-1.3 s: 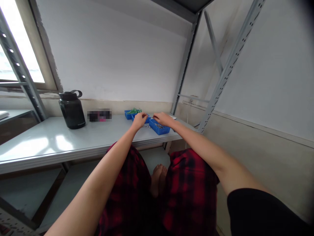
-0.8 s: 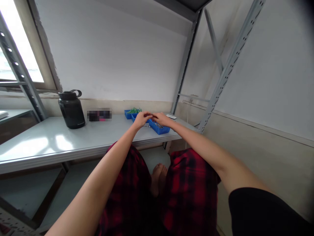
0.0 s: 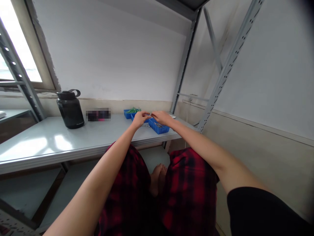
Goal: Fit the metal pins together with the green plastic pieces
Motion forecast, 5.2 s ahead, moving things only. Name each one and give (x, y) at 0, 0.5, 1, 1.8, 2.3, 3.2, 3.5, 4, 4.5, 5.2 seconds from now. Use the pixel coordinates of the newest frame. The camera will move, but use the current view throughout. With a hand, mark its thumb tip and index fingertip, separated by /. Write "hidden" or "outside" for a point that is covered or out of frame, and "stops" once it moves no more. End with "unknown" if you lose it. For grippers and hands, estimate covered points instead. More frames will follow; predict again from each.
left hand: (150, 117)/(151, 115) (148, 116)/(149, 117) (148, 116)/(149, 118) (141, 128)/(141, 128) (139, 127)/(139, 125) (141, 120)/(140, 119) (140, 121)/(140, 123) (143, 122)/(145, 123) (143, 117)/(144, 118) (147, 113)/(146, 115)
right hand: (152, 116)/(151, 118) (154, 116)/(154, 118) (154, 117)/(154, 119) (161, 124)/(161, 125) (162, 121)/(161, 121) (152, 122)/(151, 123) (146, 129)/(146, 131) (152, 120)/(150, 120) unknown

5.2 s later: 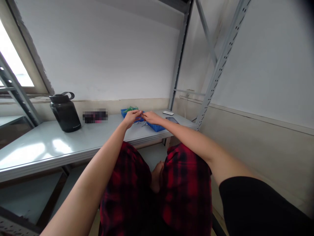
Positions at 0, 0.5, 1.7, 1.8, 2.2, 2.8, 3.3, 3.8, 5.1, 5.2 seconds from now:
left hand: (143, 111)/(143, 113) (145, 121)/(144, 122) (143, 114)/(142, 114) (142, 113)/(141, 114) (145, 119)/(144, 118) (144, 118)/(142, 119) (143, 117)/(141, 119) (145, 115)/(144, 115) stops
right hand: (141, 116)/(141, 119) (145, 119)/(145, 120) (144, 118)/(144, 120) (144, 117)/(144, 118) (145, 117)/(144, 118) (148, 116)/(148, 118) (148, 115)/(148, 117) (144, 116)/(143, 118) (148, 113)/(148, 114) (148, 112)/(147, 113)

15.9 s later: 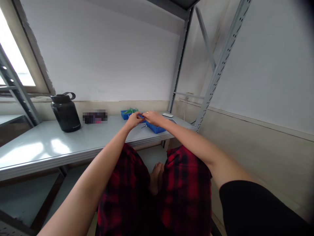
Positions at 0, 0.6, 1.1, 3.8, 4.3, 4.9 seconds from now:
left hand: (145, 120)/(144, 118) (144, 117)/(142, 117) (143, 117)/(143, 118) (139, 121)/(140, 121) (138, 121)/(140, 121) (137, 122)/(138, 122)
right hand: (145, 118)/(143, 118) (148, 117)/(149, 120) (149, 117)/(150, 119) (138, 129)/(140, 129) (138, 128)/(139, 127) (145, 126)/(143, 127)

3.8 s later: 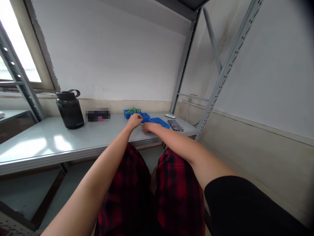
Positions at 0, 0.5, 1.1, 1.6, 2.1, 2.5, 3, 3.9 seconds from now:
left hand: (141, 120)/(143, 120) (141, 120)/(142, 120) (139, 121)/(140, 121) (142, 120)/(143, 121) (143, 118)/(143, 120) (142, 114)/(142, 115) (145, 116)/(144, 116) (145, 115)/(143, 119)
right hand: (140, 129)/(142, 128) (140, 127)/(142, 127) (147, 126)/(145, 127) (143, 118)/(142, 118) (145, 117)/(144, 119) (143, 117)/(143, 120) (145, 117)/(142, 116) (148, 117)/(147, 118)

